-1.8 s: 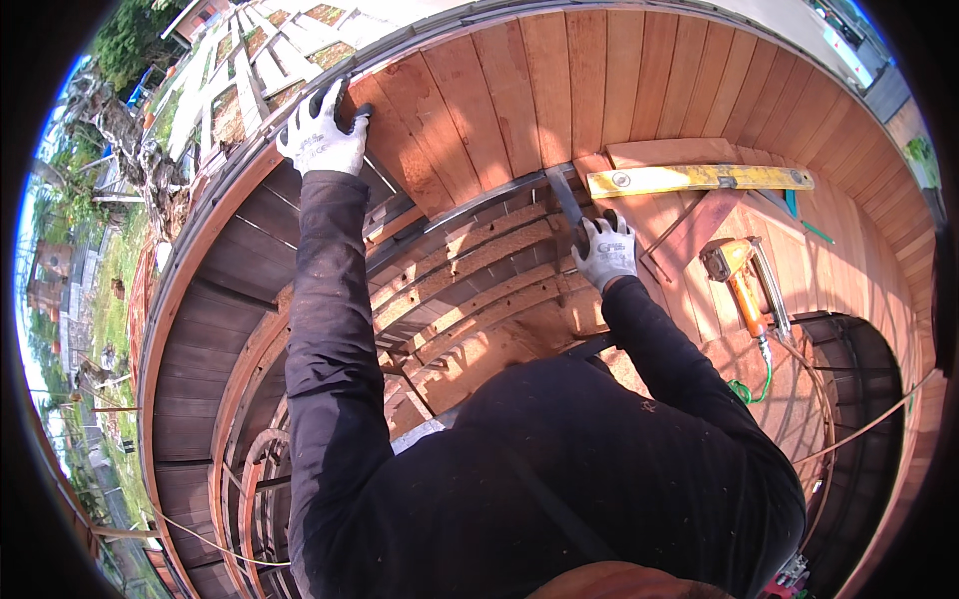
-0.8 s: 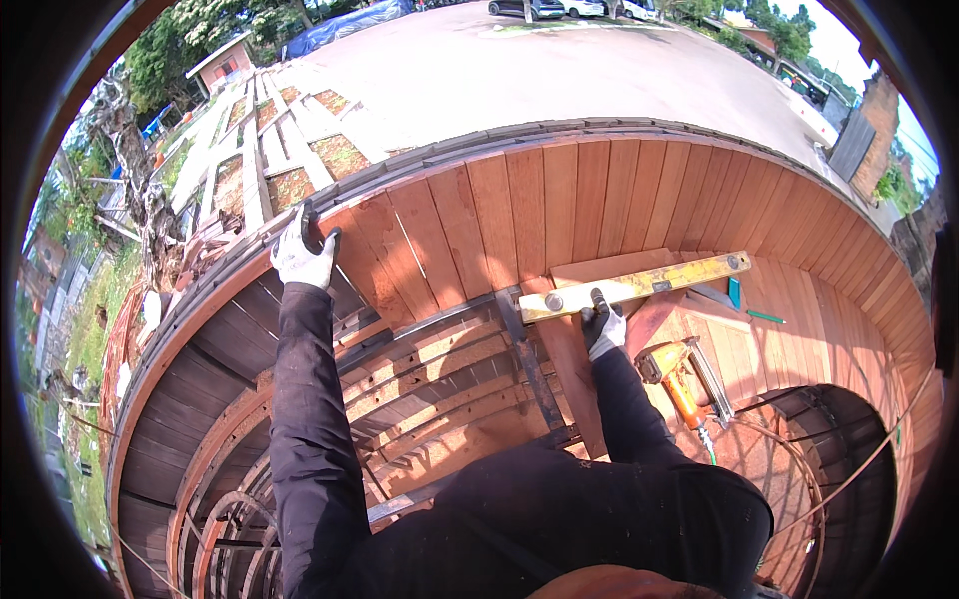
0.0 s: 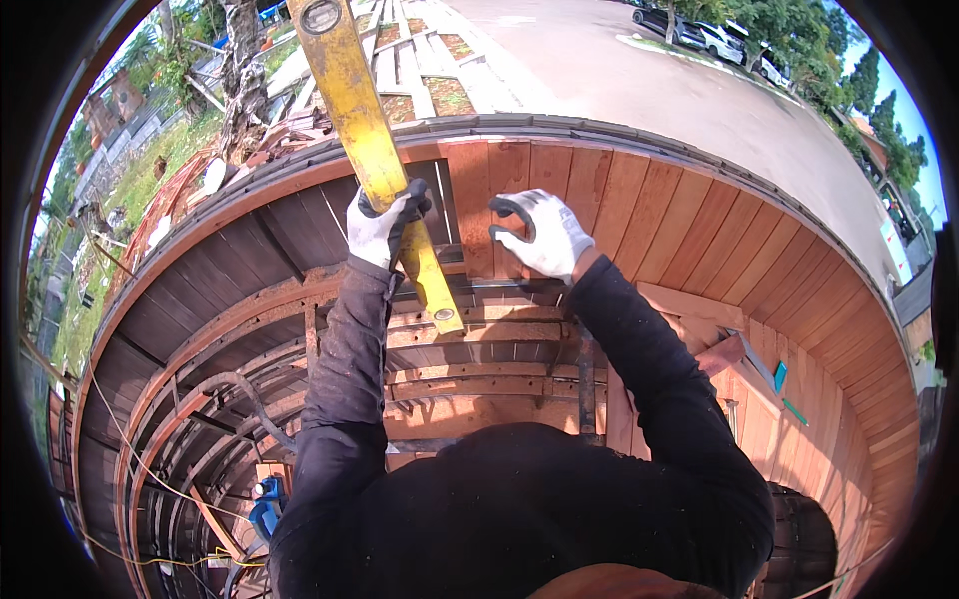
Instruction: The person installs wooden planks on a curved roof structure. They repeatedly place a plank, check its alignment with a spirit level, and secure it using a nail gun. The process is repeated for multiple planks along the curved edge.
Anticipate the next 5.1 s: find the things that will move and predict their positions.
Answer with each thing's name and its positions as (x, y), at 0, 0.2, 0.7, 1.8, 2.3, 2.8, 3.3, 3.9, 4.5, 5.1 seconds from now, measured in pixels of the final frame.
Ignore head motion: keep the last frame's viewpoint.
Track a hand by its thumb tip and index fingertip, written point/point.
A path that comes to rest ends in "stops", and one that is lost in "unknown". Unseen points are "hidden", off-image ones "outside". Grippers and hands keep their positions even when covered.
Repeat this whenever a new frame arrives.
yellow spirit level: (384, 177) (381, 176) (421, 163) (435, 160) stops
left hand: (417, 192)/(405, 184) (414, 168)/(405, 161) (448, 166)/(438, 155) (469, 186)/(458, 174) stops
right hand: (497, 232)/(498, 205) (518, 148)/(523, 103) (514, 165)/(522, 114) (526, 159)/(506, 120) (514, 158)/(502, 117) (514, 157)/(505, 127) stops

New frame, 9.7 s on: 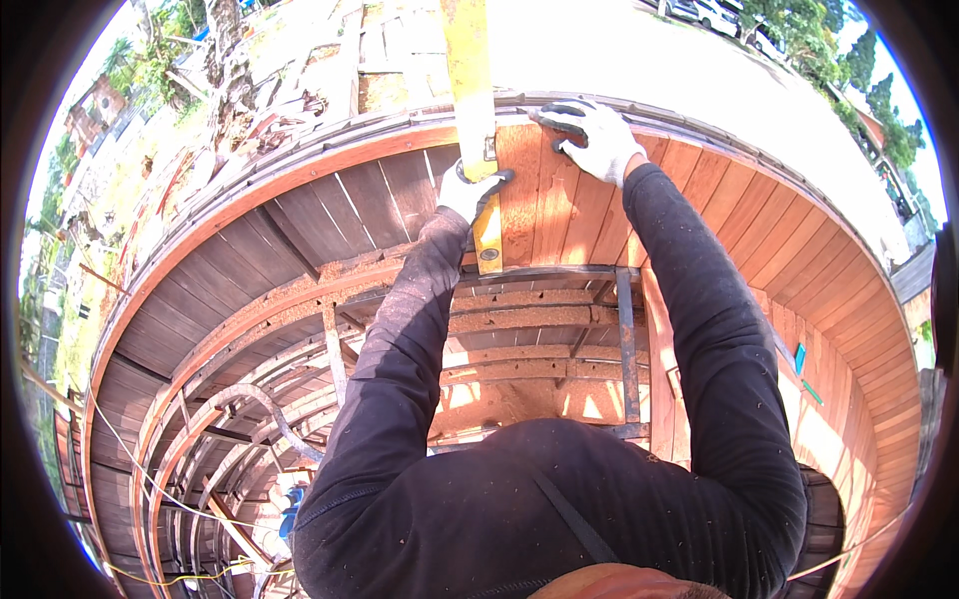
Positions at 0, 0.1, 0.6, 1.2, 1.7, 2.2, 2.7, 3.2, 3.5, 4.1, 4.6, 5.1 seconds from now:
yellow spirit level: (478, 148) (478, 148) (476, 148) (482, 148) (485, 147) (496, 140) (487, 144) (486, 147) (483, 146) stops
right hand: (564, 143)/(542, 114) (564, 143)/(543, 114) (562, 143)/(542, 113) (573, 142)/(548, 112) (570, 142)/(544, 111) (588, 139)/(575, 110) (573, 143)/(556, 114) (574, 144)/(554, 113) (572, 144)/(554, 113) (571, 145)/(551, 114) (572, 142)/(552, 114) (573, 143)/(538, 111)

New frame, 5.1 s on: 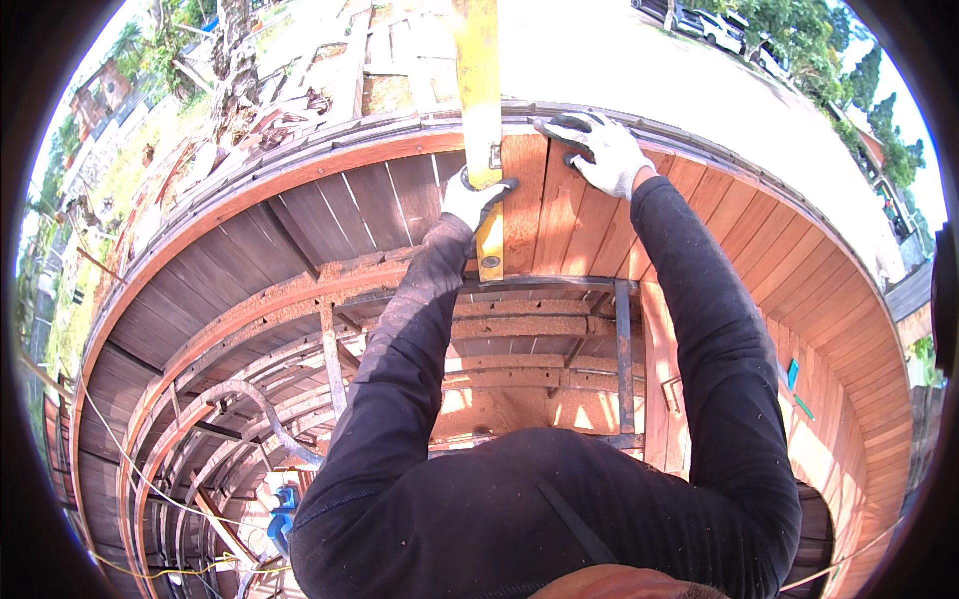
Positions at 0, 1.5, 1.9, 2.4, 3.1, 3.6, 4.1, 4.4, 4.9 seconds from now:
left hand: (511, 182)/(497, 171) (509, 199)/(497, 189) (507, 199)/(494, 189) (506, 198)/(493, 187) (509, 200)/(494, 189) (508, 202)/(496, 189) (507, 204)/(497, 192) (507, 204)/(497, 191) (504, 211)/(497, 200)
right hand: (579, 155)/(546, 122) (564, 158)/(571, 128) (564, 157)/(568, 127) (565, 157)/(570, 126) (563, 157)/(568, 125) (567, 156)/(565, 123) (569, 156)/(554, 121) (570, 155)/(556, 122) (564, 156)/(568, 127)

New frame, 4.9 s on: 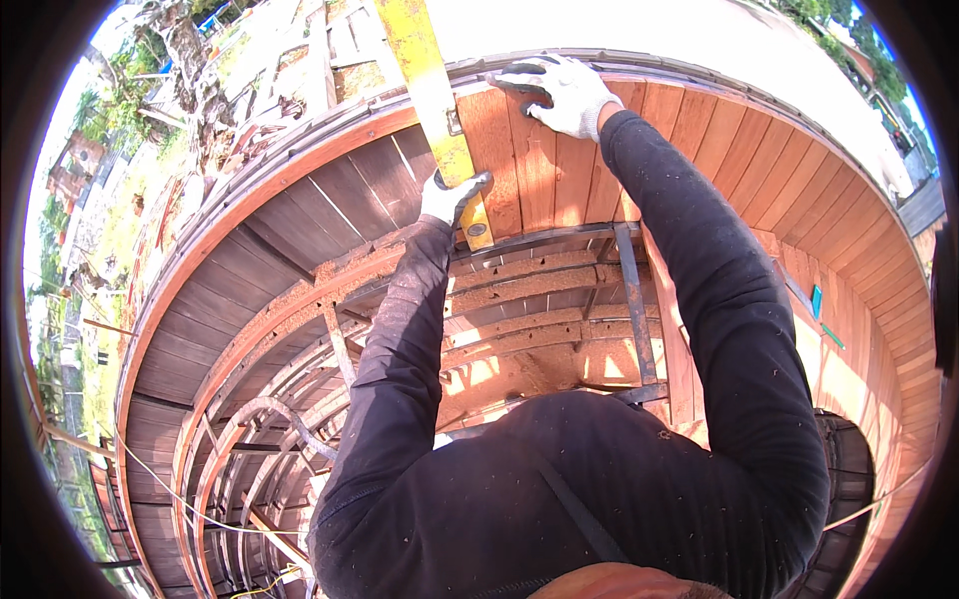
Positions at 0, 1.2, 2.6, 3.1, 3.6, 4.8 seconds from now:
left hand: (482, 175)/(473, 165) (491, 197)/(476, 193) stops

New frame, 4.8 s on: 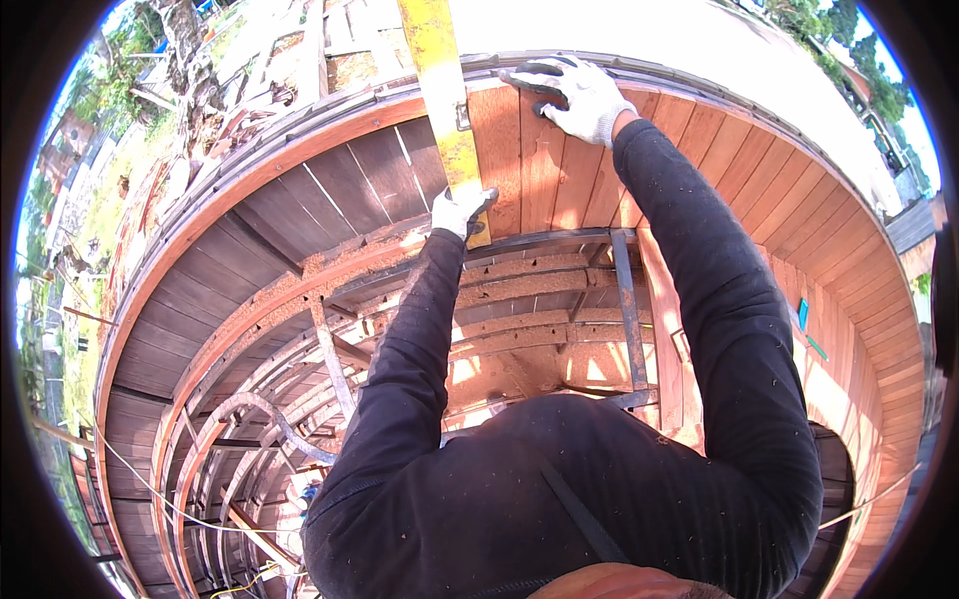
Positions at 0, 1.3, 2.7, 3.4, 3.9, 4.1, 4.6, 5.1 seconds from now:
left hand: (493, 192)/(479, 188) (480, 137)/(464, 128) (483, 138)/(465, 127) (484, 138)/(466, 129) (483, 138)/(465, 129) (484, 137)/(464, 129) (474, 138)/(455, 135) (470, 140)/(450, 136)
right hand: (545, 100)/(533, 70) (544, 105)/(511, 71) (545, 103)/(509, 67) (541, 104)/(519, 65) (544, 98)/(529, 41) (616, 121)/(639, 58) (731, 330)/(754, 300) (726, 374)/(757, 339)

